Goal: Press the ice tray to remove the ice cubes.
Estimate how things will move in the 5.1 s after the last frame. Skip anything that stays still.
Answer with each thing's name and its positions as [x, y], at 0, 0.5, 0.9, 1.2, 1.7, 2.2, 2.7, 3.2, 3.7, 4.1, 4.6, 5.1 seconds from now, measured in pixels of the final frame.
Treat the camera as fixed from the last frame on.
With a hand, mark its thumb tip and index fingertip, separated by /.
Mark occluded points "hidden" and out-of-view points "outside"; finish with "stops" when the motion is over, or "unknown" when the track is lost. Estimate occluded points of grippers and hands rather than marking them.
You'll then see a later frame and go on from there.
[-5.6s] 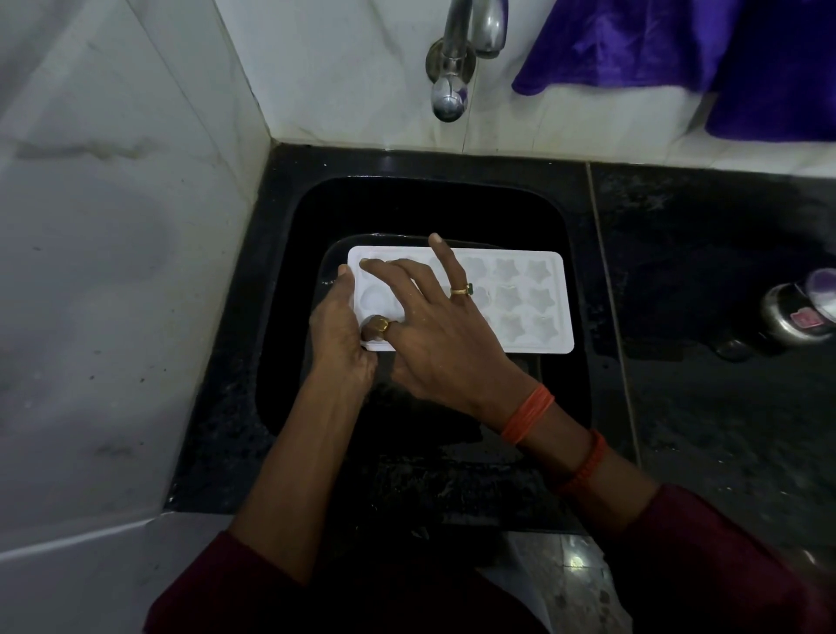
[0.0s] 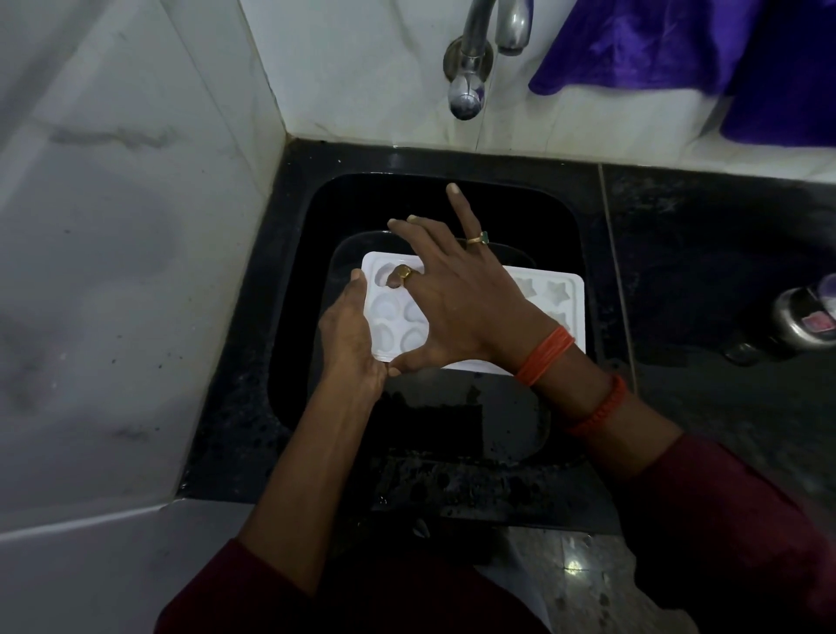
white plastic ice tray: [473, 315] [473, 322] [473, 316] [470, 312] [463, 306] [465, 299] [448, 296] [443, 295] [441, 293] [442, 290] [467, 292] [448, 280]
right hand: [380, 360]/[406, 274] [382, 360]/[395, 278] [386, 301]/[391, 262] [387, 299]/[395, 256] [414, 302]/[434, 257] [443, 302]/[477, 252] [496, 292]/[530, 252] [457, 368]/[501, 308] [431, 372]/[473, 309] [406, 371]/[430, 308] [404, 317]/[409, 264] [543, 264]/[525, 242]

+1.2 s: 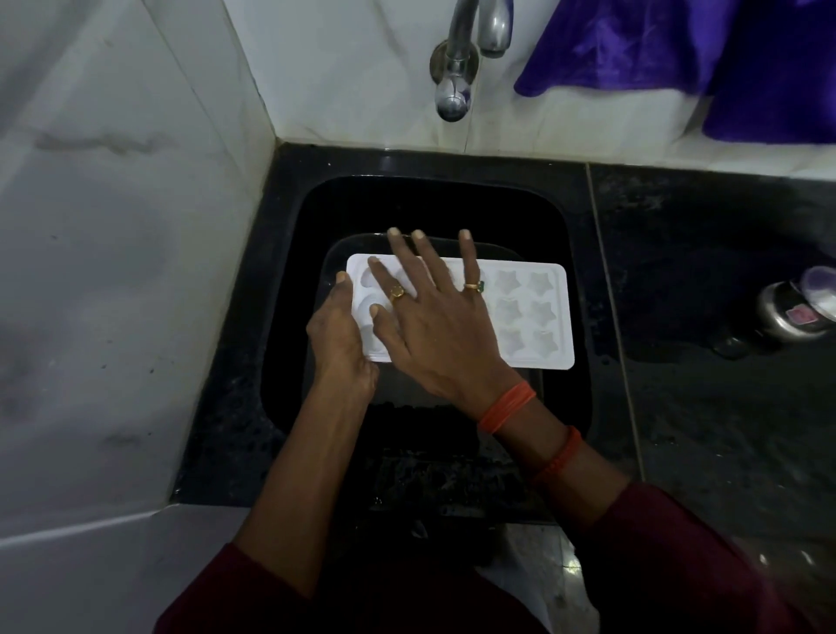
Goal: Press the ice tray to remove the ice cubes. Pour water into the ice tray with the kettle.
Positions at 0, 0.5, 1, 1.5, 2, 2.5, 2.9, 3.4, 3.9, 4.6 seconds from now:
white plastic ice tray: [460, 311] [454, 305] [455, 298] [438, 295] [433, 295] [431, 292] [432, 290] [457, 291] [439, 280] [444, 307]
left hand: [351, 276]/[373, 284] [345, 277]/[365, 284] [344, 273]/[368, 278] [332, 268]/[354, 273] [329, 266]/[351, 272] [326, 268]/[351, 275] [324, 271]/[351, 277] [352, 271]/[374, 278] [341, 264]/[368, 269] [374, 294]/[392, 304]
right hand: [377, 299]/[385, 257] [404, 302]/[424, 257] [432, 301]/[466, 252] [485, 291]/[518, 250] [448, 366]/[490, 306] [422, 371]/[462, 308] [397, 370]/[420, 308] [394, 317]/[399, 265] [532, 263]/[514, 241] [509, 297]/[497, 308]

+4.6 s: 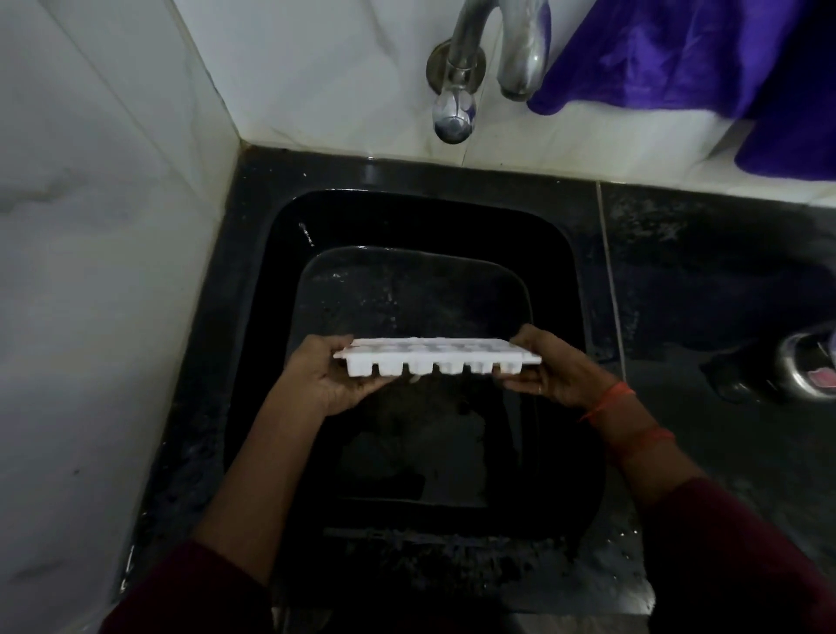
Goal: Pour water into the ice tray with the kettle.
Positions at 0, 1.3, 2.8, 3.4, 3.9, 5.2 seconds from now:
white plastic ice tray: [436, 354] [431, 266] [471, 270] [414, 281] [409, 301] [436, 306]
left hand: [357, 340]/[378, 348] [339, 236]/[367, 241] [368, 249]/[409, 254] [314, 261]/[353, 261] [308, 284]/[349, 283] [330, 280]/[378, 300]
right hand: [510, 345]/[496, 355] [454, 101]/[464, 118] [408, 304]/[404, 254] [467, 121]/[453, 145] [484, 117]/[448, 146] [527, 305]/[492, 321]

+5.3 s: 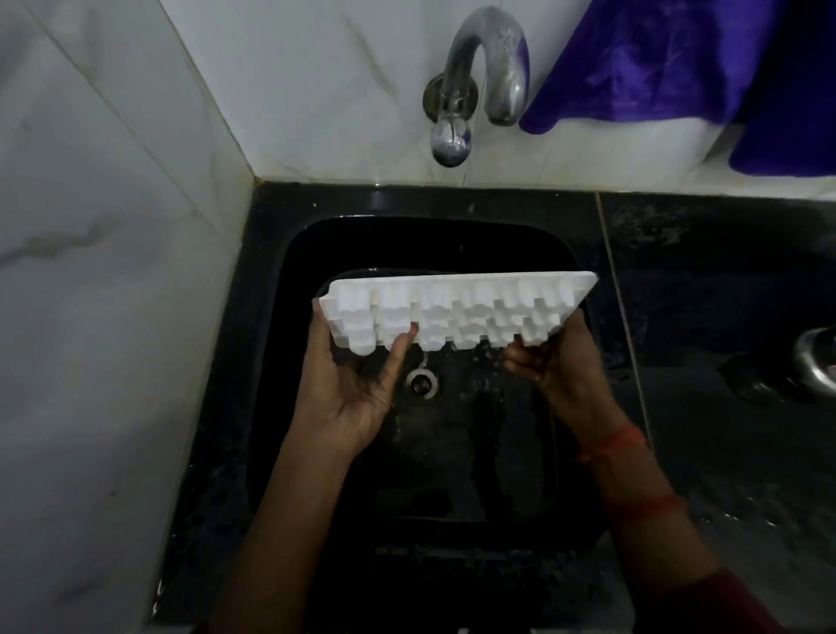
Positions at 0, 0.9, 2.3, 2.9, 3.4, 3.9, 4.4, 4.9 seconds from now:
white plastic ice tray: [453, 310] [478, 314] [809, 464] [795, 461] stops
small steel kettle: [818, 362] [818, 362] [818, 362] [818, 362] [828, 352] outside outside outside
left hand: [335, 299]/[386, 311] [372, 285]/[407, 303] [698, 433]/[699, 428] [702, 428]/[693, 422] [691, 431]/[693, 429] [698, 434]/[692, 429] [701, 438]/[698, 432] [702, 440]/[696, 432]
right hand: [558, 307]/[521, 323] [592, 320]/[547, 326] outside outside outside outside outside outside

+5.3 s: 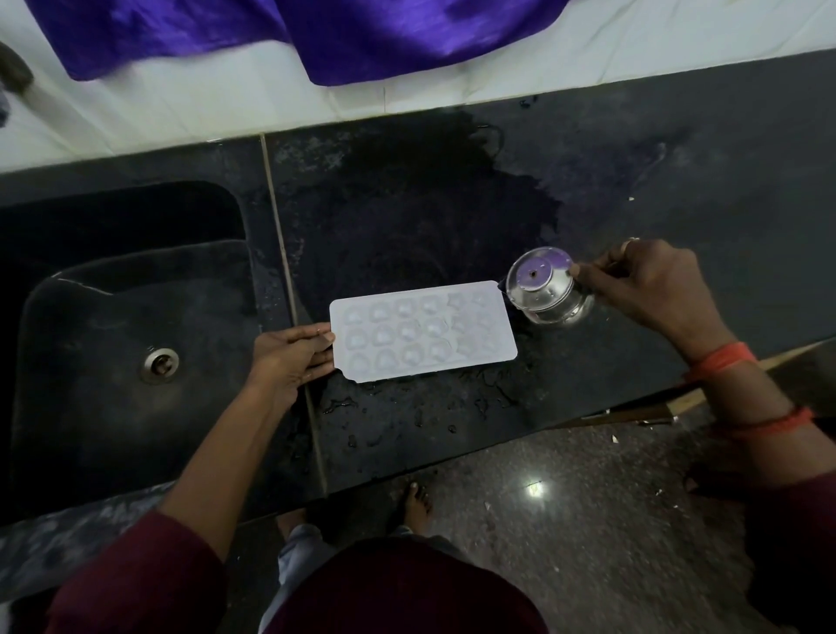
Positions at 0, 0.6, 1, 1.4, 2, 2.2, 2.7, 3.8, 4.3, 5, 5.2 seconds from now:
small steel kettle: [547, 285] [544, 285] [543, 284] [543, 283] [539, 281] [537, 281] [541, 281] [535, 304] [539, 304] [541, 326] [540, 327]
right hand: [572, 267]/[588, 279] [563, 268]/[587, 276] [557, 269]/[583, 276] [555, 268]/[580, 271] [549, 267]/[576, 265] [547, 268]/[573, 267] [555, 268]/[579, 269] [543, 294]/[571, 291] [547, 293]/[574, 289] [552, 318]/[577, 311] [550, 316]/[576, 310]

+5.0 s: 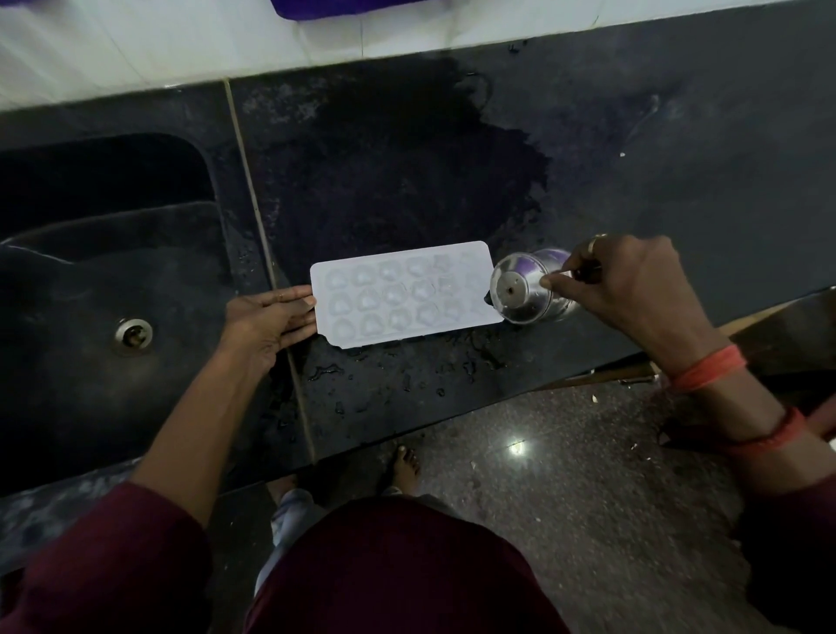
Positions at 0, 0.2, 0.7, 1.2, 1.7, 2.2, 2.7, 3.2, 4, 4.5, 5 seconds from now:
small steel kettle: [532, 286] [530, 287] [530, 289] [529, 289] [526, 283] [513, 280] [512, 278] [514, 265] [500, 257] [499, 256] [497, 246]
right hand: [543, 277]/[569, 270] [541, 275]/[568, 269] [537, 280]/[565, 272] [537, 279]/[565, 272] [537, 274]/[561, 268] [523, 271]/[549, 266] [523, 268]/[548, 262] [530, 251]/[554, 251] [510, 244]/[534, 242] [510, 246]/[533, 242] [508, 231]/[535, 228]

